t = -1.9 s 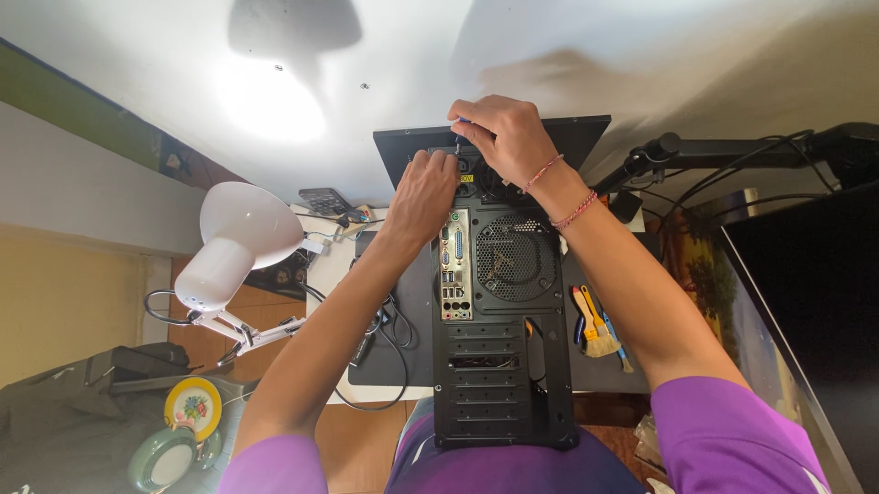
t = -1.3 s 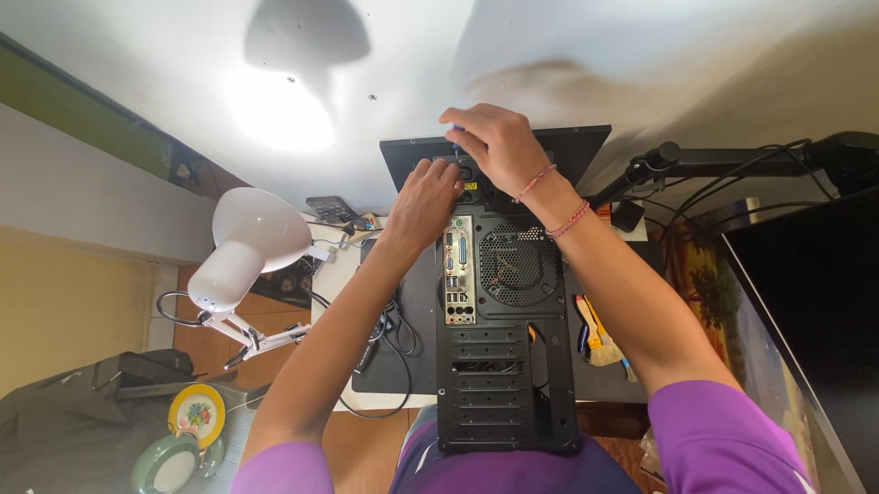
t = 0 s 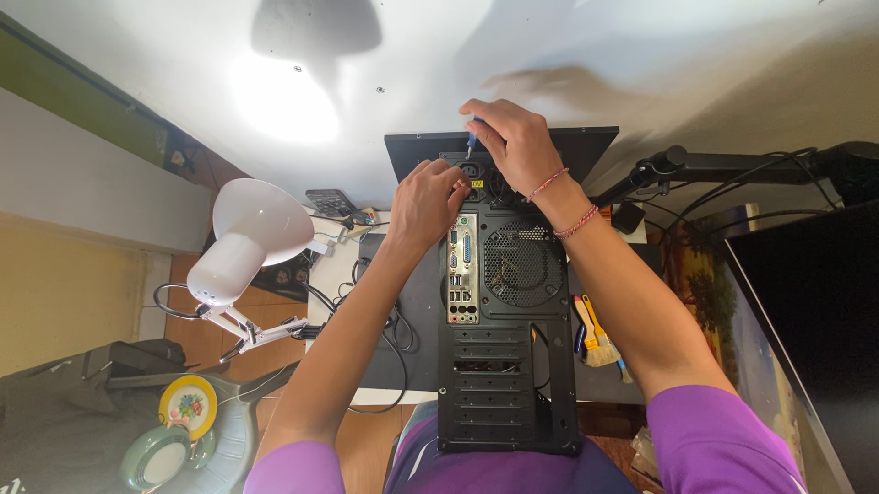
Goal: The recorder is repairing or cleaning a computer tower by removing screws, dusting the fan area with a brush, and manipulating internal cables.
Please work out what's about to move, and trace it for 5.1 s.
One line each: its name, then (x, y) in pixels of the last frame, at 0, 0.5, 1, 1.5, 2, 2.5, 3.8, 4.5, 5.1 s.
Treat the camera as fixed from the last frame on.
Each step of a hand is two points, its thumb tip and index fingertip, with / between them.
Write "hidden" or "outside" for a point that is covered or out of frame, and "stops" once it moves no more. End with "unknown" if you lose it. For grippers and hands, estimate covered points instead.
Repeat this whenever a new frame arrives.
blue-handled screwdriver: (472, 139) (476, 139) (472, 135) (465, 132) (466, 134) (473, 129) (558, 198) (453, 273) (362, 290)
left hand: (468, 188)/(464, 187) (467, 186)/(462, 186) (468, 186)/(463, 185) (466, 179)/(456, 182) (467, 179)/(458, 180) (468, 179)/(458, 178) (459, 255)/(455, 241) (427, 299)/(423, 276) (346, 305)/(349, 293)
right hand: (469, 124)/(467, 107) (460, 142)/(466, 134) (453, 135)/(463, 128) (449, 138)/(459, 124) (449, 138)/(464, 127) (454, 134)/(472, 125) (539, 188)/(546, 193) (451, 266)/(437, 267) (358, 309)/(360, 297)

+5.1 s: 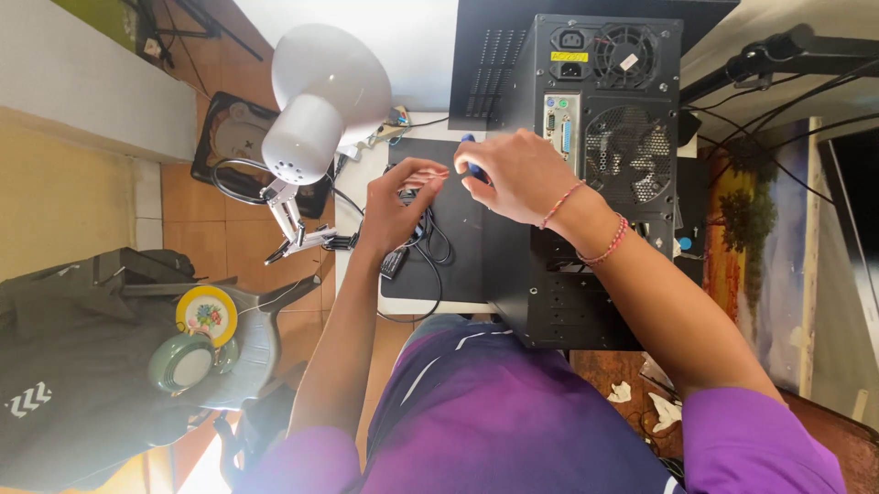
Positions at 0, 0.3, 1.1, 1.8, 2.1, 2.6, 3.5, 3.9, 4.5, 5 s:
blue-handled screwdriver: (471, 158) (438, 181) (440, 191) (435, 192) (429, 198) (427, 199) (448, 122) (559, 111) (626, 61) (649, 20)
black power cable: (423, 226) (423, 226) (420, 200) (409, 201) (406, 202) (399, 240) (427, 189) (457, 157) (573, 52) (499, 52)
left hand: (440, 181)/(441, 169) (407, 213)/(403, 204) (443, 203)/(448, 202) (419, 226)/(409, 220) (421, 244)/(409, 253) (424, 265)/(414, 265) (419, 206)/(441, 217) (421, 175)/(448, 195) (586, 59)/(577, 37) (588, 42)/(590, 17)
right hand: (465, 179)/(467, 167) (451, 195)/(417, 169) (449, 199)/(441, 185) (448, 195)/(443, 192) (438, 203)/(427, 187) (427, 207)/(435, 196) (444, 127)/(429, 99) (522, 126)/(523, 112) (630, 79)/(616, 51) (647, 21)/(643, 4)

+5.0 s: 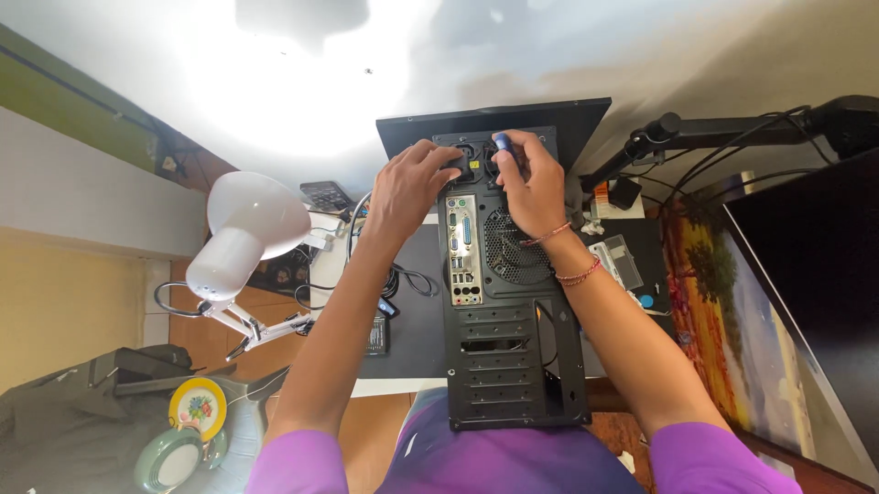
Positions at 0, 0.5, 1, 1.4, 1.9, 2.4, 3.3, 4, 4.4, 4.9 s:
blue-handled screwdriver: (505, 150) (497, 153) (498, 152) (496, 154) (497, 155) (492, 160) (489, 173) stops
black power cable: (364, 203) (358, 203) (354, 212) (356, 216) (356, 219) (340, 226) (356, 224) (352, 226) (425, 183) (427, 178)
left hand: (457, 173)/(454, 154) (458, 176)/(456, 160) (460, 175)/(453, 163) (461, 177)/(454, 163) (461, 176)/(456, 163) (454, 180)/(462, 157) (444, 178)/(443, 168) (441, 178)/(444, 170) (449, 177)/(446, 174) (458, 178)/(454, 166)
right hand: (502, 152)/(500, 137) (492, 152)/(491, 140) (490, 152)/(493, 139) (489, 153)/(492, 140) (489, 153)/(492, 140) (482, 159)/(488, 146) (459, 173)/(463, 163) stops

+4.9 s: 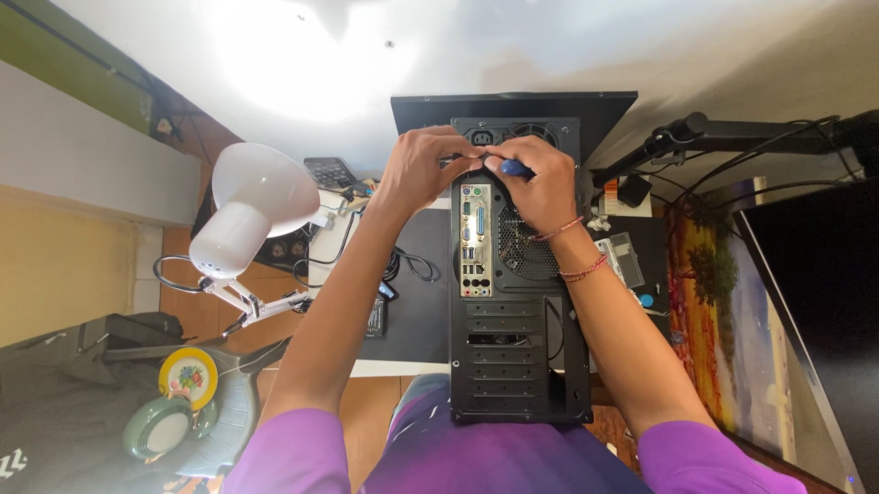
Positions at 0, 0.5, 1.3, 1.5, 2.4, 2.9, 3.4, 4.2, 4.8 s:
blue-handled screwdriver: (514, 167) (518, 167) (519, 169) (521, 168) (512, 174) (525, 158) (492, 183) (529, 285) (692, 338)
black power cable: (449, 162) (452, 161) (454, 158) (454, 159) (441, 155) (434, 159) (367, 214) (379, 223) (379, 223)
left hand: (481, 164)/(478, 152) (483, 162)/(478, 152) (478, 169)/(481, 146) (477, 169)/(481, 149) (461, 162)/(463, 147) (431, 165)/(432, 148) (453, 167)/(452, 157) (519, 269)/(521, 257) (652, 318)/(656, 302)
right hand: (488, 163)/(490, 147) (489, 160)/(491, 144) (492, 157)/(495, 142) (494, 153)/(497, 147) (486, 164)/(486, 145) (525, 155)/(519, 139) (472, 176)/(478, 159) (517, 289)/(531, 232) (659, 333)/(678, 298)

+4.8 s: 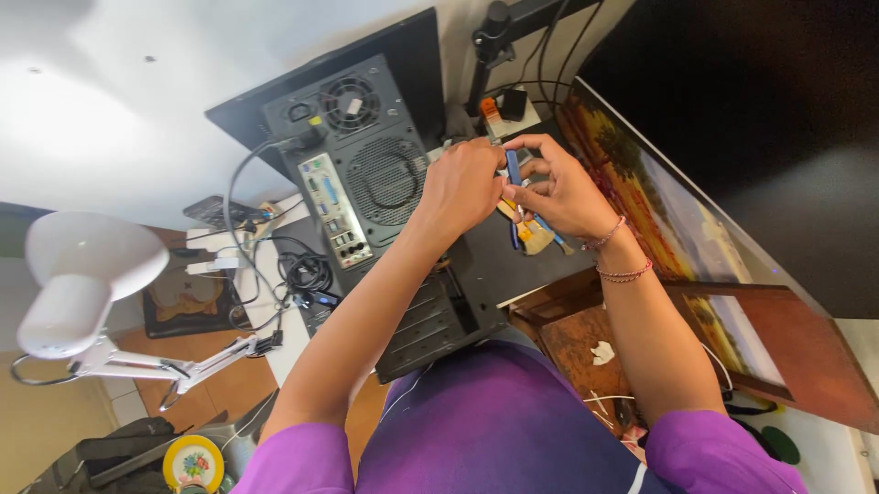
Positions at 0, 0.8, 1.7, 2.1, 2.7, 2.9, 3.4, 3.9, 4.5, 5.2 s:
blue-handled screwdriver: (514, 173) (563, 177) hidden hidden hidden (508, 235) (508, 235) hidden hidden hidden
red-tipped wooden paintbrush: (529, 232) (529, 232) hidden hidden hidden (553, 142) (377, 79) (358, 52) (294, 68) (319, 104)
left hand: (503, 182)/(501, 166) (534, 197)/(525, 189) (552, 187)/(539, 174) (547, 185)/(538, 169) (554, 138)/(546, 131) (557, 143)/(545, 126) (376, 188)/(356, 166) (358, 194)/(344, 171) (362, 197)/(347, 175) (359, 193)/(349, 181)
right hand: (505, 188)/(508, 150) (552, 198)/(547, 168) (516, 237)/(517, 221) (517, 221)/(525, 211) (517, 199)/(516, 184) (517, 167)/(528, 138) (369, 94)/(369, 58) (349, 66)/(342, 39) (285, 82)/(284, 56) (309, 123)/(297, 105)

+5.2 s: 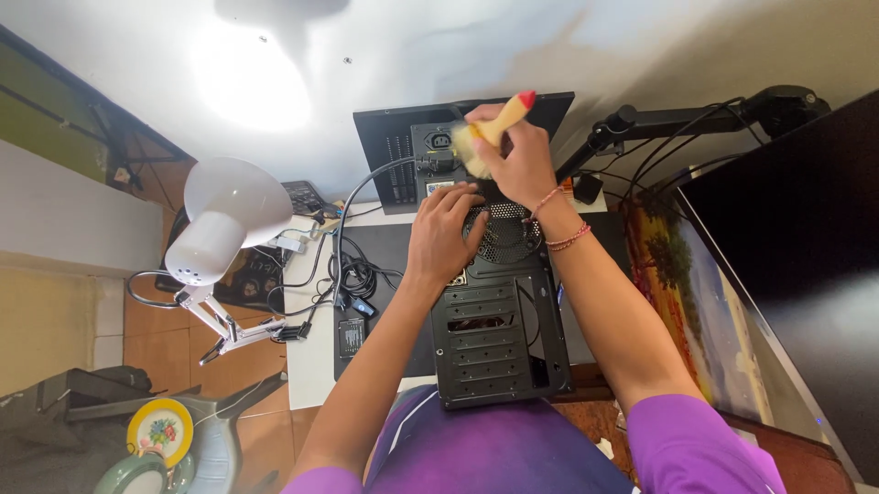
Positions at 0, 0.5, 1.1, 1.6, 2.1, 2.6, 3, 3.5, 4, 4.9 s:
red-tipped wooden paintbrush: (492, 132) (515, 173) (494, 193) (454, 236) (470, 259) (460, 301) (504, 256) (564, 247) (490, 254) (529, 236)
left hand: (485, 215)/(479, 201) (420, 202)/(424, 183) (410, 208)/(422, 188) (414, 215)/(431, 199) (426, 226)/(436, 200) (423, 227)/(433, 195) (436, 229)/(439, 198) (450, 204)/(473, 177) (381, 189)/(426, 158) (450, 208)/(469, 196)
right hand: (472, 143)/(468, 125) (504, 178)/(509, 153) (487, 190)/(497, 159) (460, 235)/(441, 217) (462, 276)/(451, 258) (455, 310)/(445, 289) (481, 273)/(487, 244) (548, 240)/(562, 218) (468, 274)/(471, 248) (503, 248)/(508, 223)

